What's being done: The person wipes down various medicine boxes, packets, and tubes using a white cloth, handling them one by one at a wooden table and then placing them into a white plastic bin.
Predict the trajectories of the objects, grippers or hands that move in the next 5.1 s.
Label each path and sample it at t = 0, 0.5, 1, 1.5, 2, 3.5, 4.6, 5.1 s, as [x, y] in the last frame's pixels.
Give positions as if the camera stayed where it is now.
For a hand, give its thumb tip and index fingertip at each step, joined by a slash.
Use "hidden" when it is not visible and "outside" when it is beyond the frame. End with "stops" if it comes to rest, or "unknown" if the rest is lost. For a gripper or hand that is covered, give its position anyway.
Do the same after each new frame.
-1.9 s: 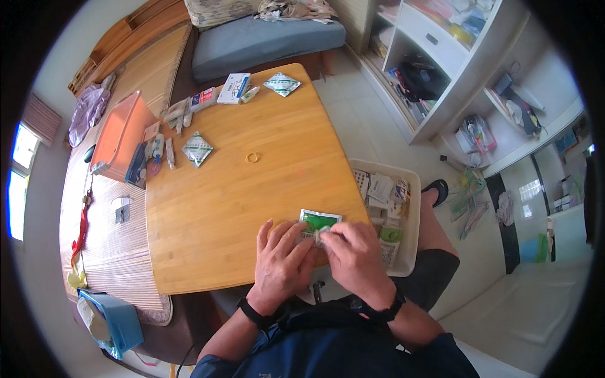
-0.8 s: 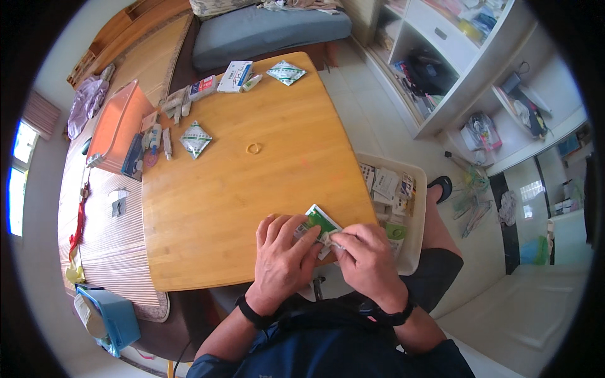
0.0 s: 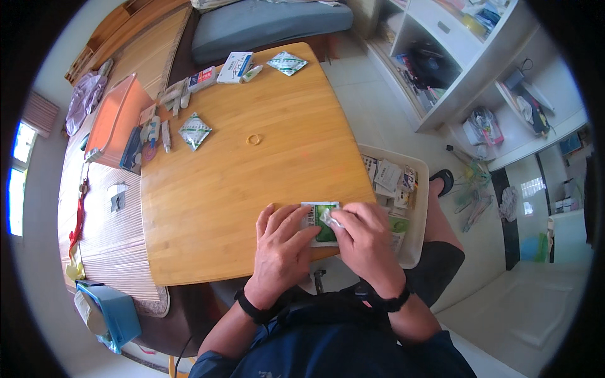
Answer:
green and white medicine sachet: [320, 223] [318, 221] [314, 210] [317, 212] [320, 222] [371, 256] [385, 245] hidden
crumpled white cloth: [330, 218] [333, 214] [328, 221] [330, 229] [337, 217] [391, 272] [396, 200] [418, 212]
left hand: [309, 241]/[316, 228] [312, 240]/[317, 228] [319, 240]/[310, 221] [305, 239]/[313, 227] [305, 244]/[320, 231] [370, 266]/[363, 274] [383, 231]/[383, 228] [401, 286]/[413, 275]
right hand: [337, 226]/[335, 215] [337, 221]/[336, 211] [335, 227]/[330, 215] [338, 236]/[333, 226] [340, 222]/[339, 210] [382, 256]/[377, 257] [395, 198]/[396, 196] [414, 212]/[418, 196]

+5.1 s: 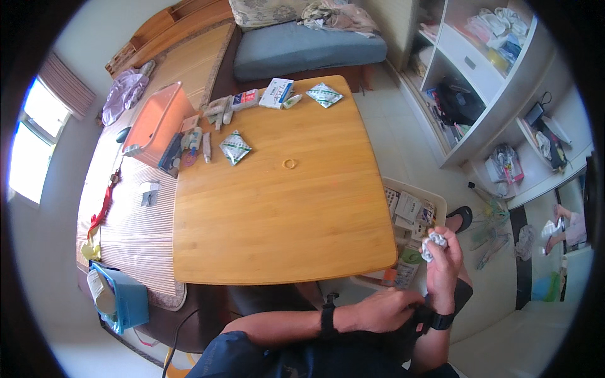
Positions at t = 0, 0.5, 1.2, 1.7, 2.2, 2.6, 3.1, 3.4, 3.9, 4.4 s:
crumpled white cloth: [433, 245] [360, 213] [358, 211] [360, 217] [343, 243] [337, 236] [345, 222] [349, 244] [351, 242] [357, 238]
white packet with green stripes: [235, 147] [235, 147] [247, 151] [324, 242] [332, 236] [332, 233] [334, 238] [343, 239] [341, 239] [343, 244]
left hand: [409, 313]/[421, 303] [291, 226]/[292, 212] [257, 186]/[250, 160] [315, 278]/[322, 258] [324, 262]/[323, 223] [327, 261]/[319, 215] [330, 262]/[322, 214] [326, 257]/[329, 230] [334, 264]/[333, 247] [322, 258]/[330, 248]
right hand: [429, 244]/[434, 230] [367, 228]/[370, 211] [361, 227]/[358, 216] [358, 232]/[356, 213] [340, 254]/[335, 244] [334, 248]/[328, 237] [347, 234]/[346, 223] [345, 256]/[344, 243] [352, 250]/[352, 238] [355, 250]/[358, 238]

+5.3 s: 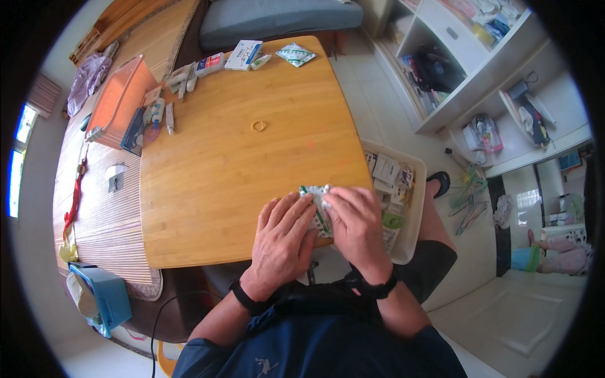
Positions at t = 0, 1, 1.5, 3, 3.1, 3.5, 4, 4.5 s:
crumpled white cloth: [326, 197] [333, 227] [311, 190] [319, 195] [318, 192] [317, 204] [326, 222] [338, 206]
left hand: [311, 232]/[314, 206] [311, 233]/[314, 207] [313, 233]/[317, 212] [312, 233]/[310, 202] [312, 232]/[309, 200] [317, 236]/[309, 195] [314, 240]/[308, 211] [316, 234]/[323, 211]
right hand: [333, 208]/[329, 195] [337, 227]/[334, 214] [321, 196]/[313, 186] [329, 215]/[323, 201] [328, 211]/[322, 197] [326, 218]/[318, 207] [332, 233]/[325, 222] [343, 219]/[340, 206]

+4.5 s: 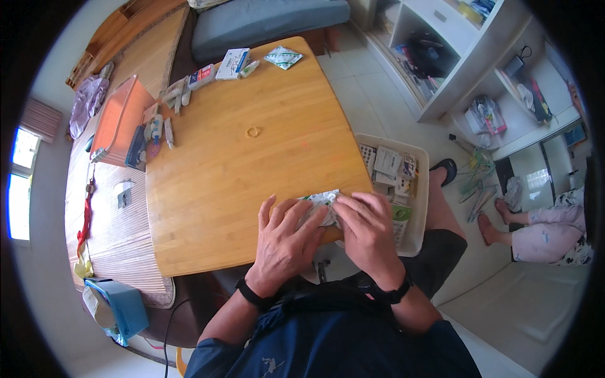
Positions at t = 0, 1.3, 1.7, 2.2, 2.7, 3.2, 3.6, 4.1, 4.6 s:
crumpled white cloth: [337, 203] [341, 209] [333, 236] [341, 227] [327, 212] [310, 198] [311, 185] [338, 205] [340, 216]
white packet with green stripes: [320, 209] [321, 217] [322, 219] [326, 222] [311, 211] [309, 213] [310, 213] [322, 214] [322, 211]
left hand: [318, 232]/[322, 209] [324, 247]/[330, 210] [317, 248]/[324, 209] [319, 246]/[325, 215] [291, 220]/[284, 196] [306, 231]/[301, 207] [308, 233]/[303, 221] [303, 240]/[322, 214] [303, 240]/[320, 212]
right hand: [343, 215]/[338, 203] [348, 221]/[343, 208] [338, 245]/[331, 235] [347, 236]/[344, 228] [335, 221]/[331, 209] [320, 213]/[311, 200] [321, 200]/[312, 188] [345, 213]/[339, 202] [347, 221]/[342, 209]

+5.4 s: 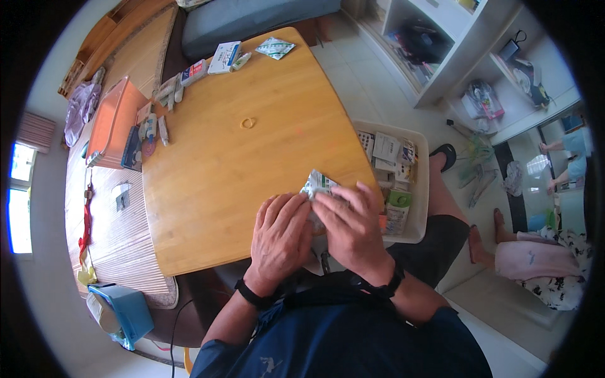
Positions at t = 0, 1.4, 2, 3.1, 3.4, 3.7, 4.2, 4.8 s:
crumpled white cloth: [317, 204] [318, 178] [329, 204] [308, 206] [318, 205] [324, 184] [295, 178] [314, 210]
white packet with green stripes: [318, 196] [309, 199] [311, 205] stops
left hand: [306, 226]/[311, 203] [310, 231]/[313, 212] [314, 227]/[307, 212] [297, 230]/[302, 214] [306, 233]/[306, 216] [309, 235]/[308, 219] [314, 235]/[310, 216] [308, 229]/[309, 220]
right hand: [326, 217]/[318, 204] [329, 191]/[322, 179] [336, 217]/[327, 203] [322, 224]/[314, 212] [329, 223]/[322, 210] [335, 203]/[327, 190] [311, 190]/[302, 181] [328, 225]/[318, 213]

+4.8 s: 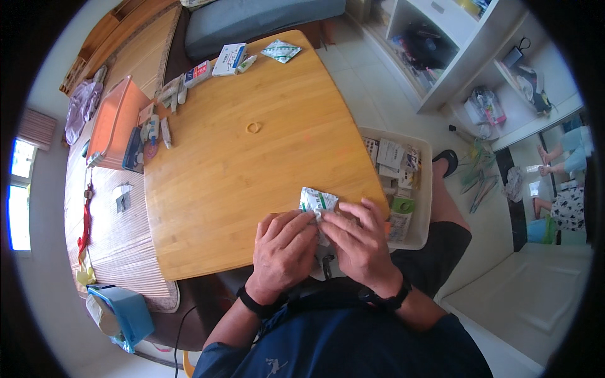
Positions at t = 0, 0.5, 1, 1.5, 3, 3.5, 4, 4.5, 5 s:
crumpled white cloth: [320, 217] [317, 220] [320, 218] [333, 231] [394, 205] [381, 184] [386, 183] [395, 183] [330, 191]
white packet with green stripes: [317, 212] [323, 213] [333, 205] [343, 215] [427, 174] [408, 152] [395, 155] stops
left hand: [313, 236]/[314, 227] [311, 237]/[313, 225] [313, 240]/[311, 224] [307, 245]/[307, 225] [336, 224]/[337, 218] [349, 229]/[349, 223] [352, 233]/[352, 224] [204, 158]/[196, 155] [175, 146]/[170, 152]
right hand: [334, 232]/[324, 220] [332, 235]/[323, 222] [332, 234]/[324, 220] [337, 244]/[338, 229] [395, 187]/[391, 191] [385, 180]/[381, 178] [397, 174]/[392, 180] [389, 186]/[391, 169] [331, 203]/[331, 175]

